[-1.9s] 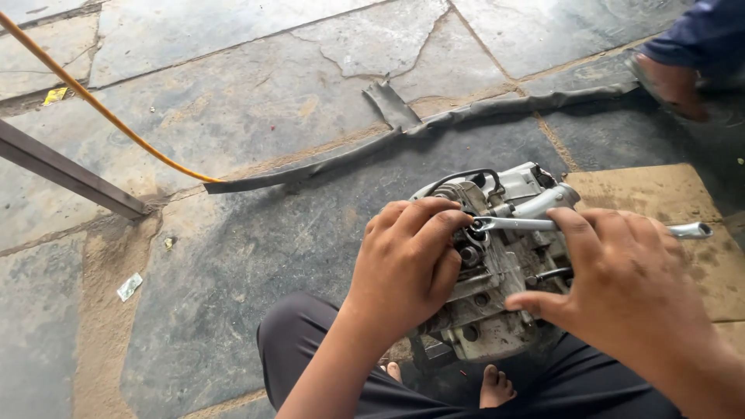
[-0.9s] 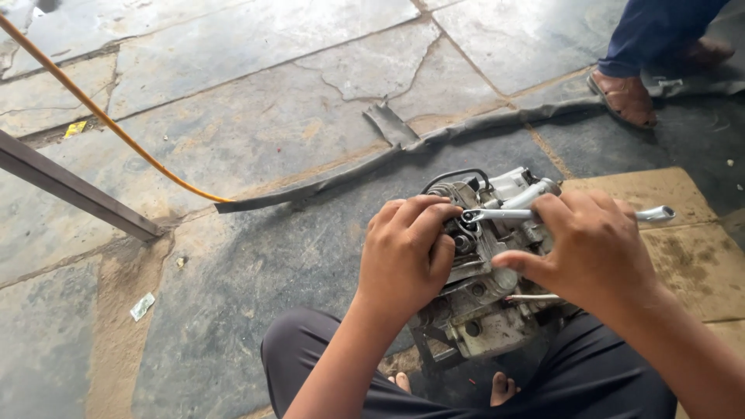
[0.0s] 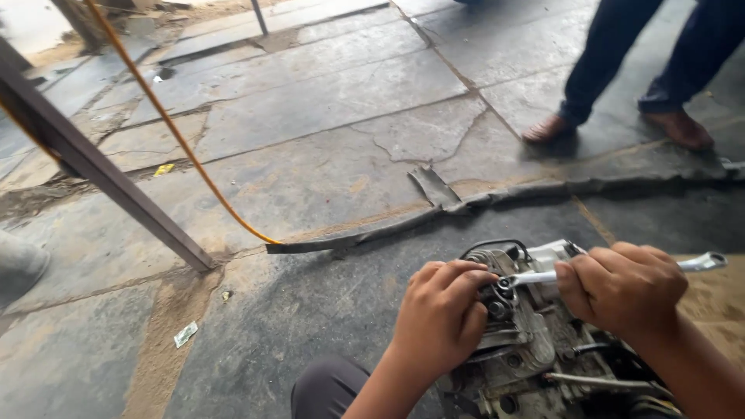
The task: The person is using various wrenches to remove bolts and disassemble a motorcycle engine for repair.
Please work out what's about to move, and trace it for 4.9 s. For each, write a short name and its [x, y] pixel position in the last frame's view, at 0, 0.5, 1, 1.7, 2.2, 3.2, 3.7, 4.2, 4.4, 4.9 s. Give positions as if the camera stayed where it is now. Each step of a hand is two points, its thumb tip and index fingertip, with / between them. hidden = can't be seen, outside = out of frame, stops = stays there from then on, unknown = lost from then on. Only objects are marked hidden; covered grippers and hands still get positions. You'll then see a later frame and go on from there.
silver double-ended ring wrench: [611, 272] [614, 266] [610, 264] [571, 239] [596, 252] [590, 267] [584, 266] [594, 293] [599, 292] [591, 302]
left hand: [477, 303]/[490, 277] [477, 301]/[490, 275] [476, 300]/[491, 274] [476, 297]/[491, 270] [477, 295]/[492, 269] [478, 292]/[492, 269] [481, 295]/[493, 273] [481, 292]/[495, 269] [478, 293]/[492, 271] [499, 305]/[500, 285]
right hand: [562, 258]/[586, 275] [572, 253]/[585, 266] [566, 253]/[588, 269] [538, 236]/[563, 244] [550, 258]/[583, 262] [572, 249]/[586, 282] [550, 270]/[572, 272] [561, 300]/[576, 299] [600, 331]/[632, 317] [619, 367]/[636, 316]

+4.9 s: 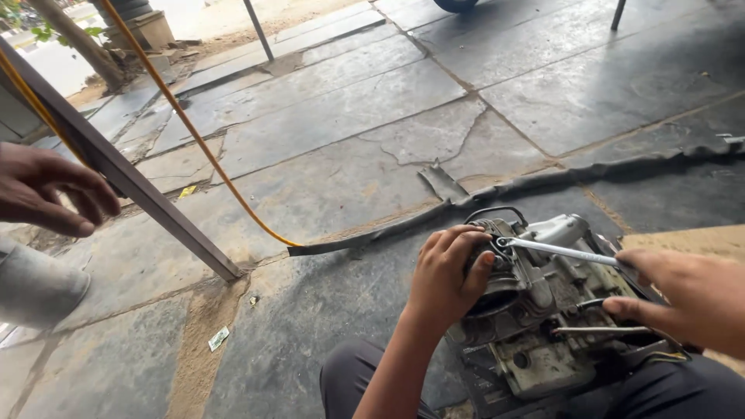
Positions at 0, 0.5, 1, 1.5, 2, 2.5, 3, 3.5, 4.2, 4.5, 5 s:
silver double-ended ring wrench: [582, 256] [584, 249] [593, 263] [586, 264] [582, 272] [577, 269] [645, 304] [597, 324] [627, 288] [599, 286] [590, 293]
left hand: [485, 252]/[486, 237] [512, 312]/[487, 243] [513, 278]/[487, 238] [510, 275]/[486, 236] [507, 275]/[485, 238] [502, 272]/[489, 239] [500, 266]/[487, 236] [496, 262]/[488, 233] [490, 262]/[484, 236] stops
right hand: [609, 308]/[626, 265] [650, 265]/[610, 238] [735, 276]/[628, 243] [717, 302]/[613, 265] [592, 312]/[589, 265] [591, 283]/[578, 258] [659, 331]/[656, 292] [593, 335]/[569, 304] [635, 305]/[636, 276] [609, 308]/[601, 275] [594, 318]/[593, 280]

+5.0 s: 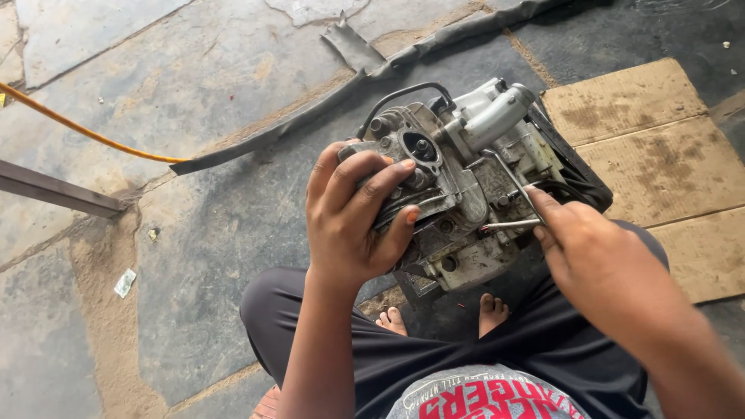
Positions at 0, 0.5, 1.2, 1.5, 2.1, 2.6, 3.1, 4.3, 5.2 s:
silver double-ended ring wrench: [532, 205] [537, 203] [633, 294] [584, 223] [520, 175] [508, 171] [516, 177] [512, 177] [515, 183]
left hand: [416, 204]/[405, 165] [421, 204]/[408, 164] [412, 201]/[401, 165] [422, 203]/[410, 165] [413, 197]/[403, 161] [399, 192]/[389, 159] [390, 189]/[384, 160] [387, 194]/[378, 166] [388, 196]/[381, 168]
right hand: [536, 234]/[535, 188] [542, 233]/[541, 194] outside/[724, 385] [609, 216]/[590, 223] [519, 176]/[529, 172] [499, 172]/[497, 144] [495, 163]/[497, 163] [498, 184]/[519, 171] [493, 177]/[508, 182]

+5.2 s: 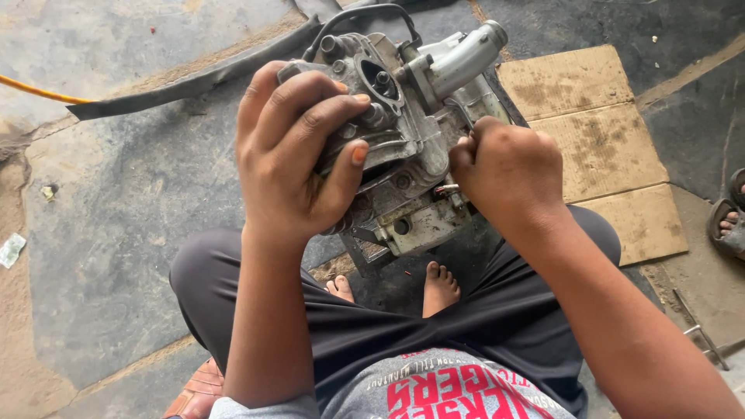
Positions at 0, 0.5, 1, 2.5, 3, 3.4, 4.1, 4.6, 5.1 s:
silver double-ended ring wrench: [487, 151] [489, 159] [505, 183] [509, 191] [537, 282] [560, 285] [432, 349] [416, 333] [423, 353]
left hand: [363, 136]/[357, 104] [364, 142]/[355, 108] [363, 143]/[353, 105] [360, 147]/[355, 115] [328, 294]/[306, 260] [401, 302]/[397, 281] [403, 303]/[395, 281] [390, 332]/[378, 304] [384, 341]/[381, 321]
right hand: [466, 143]/[480, 151] [441, 131]/[471, 144] [454, 117]/[468, 138] [458, 117]/[466, 138] [538, 248]/[526, 273] [566, 270]/[525, 275] [422, 346]/[412, 353] [421, 323]/[407, 318] [427, 340]/[415, 330]

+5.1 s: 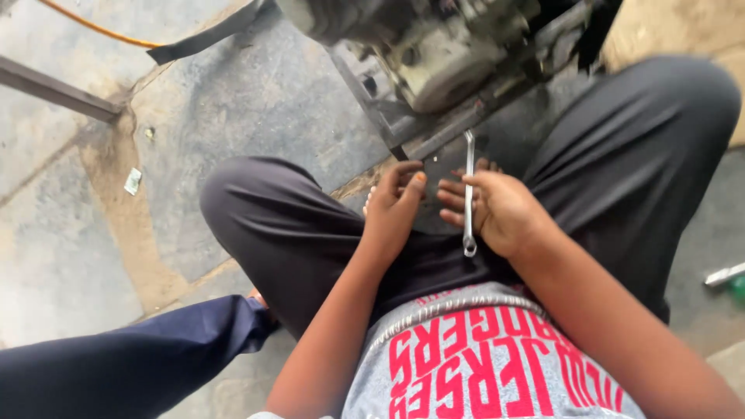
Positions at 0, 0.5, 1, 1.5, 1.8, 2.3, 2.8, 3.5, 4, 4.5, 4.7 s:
silver double-ended ring wrench: [469, 194] [497, 158] [491, 179] [476, 76] [493, 83] [500, 112] [467, 132] [427, 156] [461, 134] [458, 149] [491, 103]
left hand: [419, 177]/[417, 165] [443, 153]/[447, 145] [400, 37]/[389, 15] [437, 116]/[396, 53] [440, 114]/[412, 62] [418, 102]/[411, 76] [421, 98]/[414, 74] [433, 98]/[411, 74] [428, 96]/[408, 74] [438, 93]/[407, 66] [442, 97]/[405, 64]
right hand: [470, 176]/[458, 173] [495, 168]/[503, 126] [495, 257]/[458, 190] [454, 83]/[447, 102] [477, 81]/[468, 94] [500, 111]/[498, 115] [456, 138]/[449, 127] [440, 170]/[420, 160] [437, 143]/[442, 130] [442, 176]/[450, 168] [481, 92]/[478, 112]

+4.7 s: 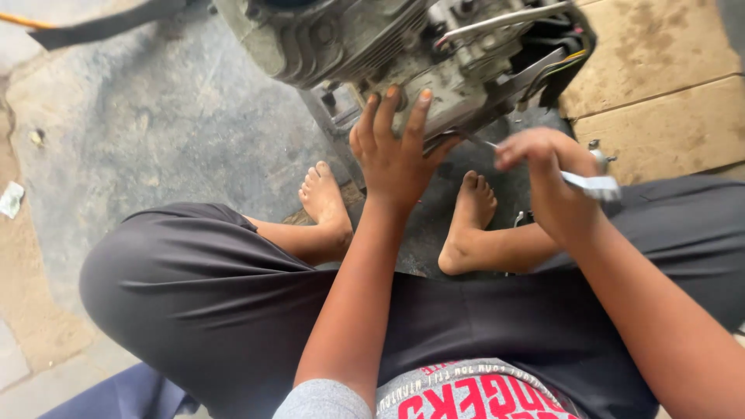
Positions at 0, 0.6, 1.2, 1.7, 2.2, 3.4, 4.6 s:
silver double-ended ring wrench: [538, 165] [663, 37] [625, 39] [624, 42] [634, 44] [613, 9] [634, 46]
left hand: [459, 136]/[425, 97] [552, 148]/[531, 124] [518, 72]/[536, 67] [521, 64]/[529, 55] [530, 65]/[534, 65] [528, 69]/[543, 60] [522, 86]/[533, 82]
right hand: [534, 154]/[513, 168] outside/[637, 42] [627, 17]/[613, 41] [642, 15]/[627, 38] [684, 33]/[665, 40] outside outside

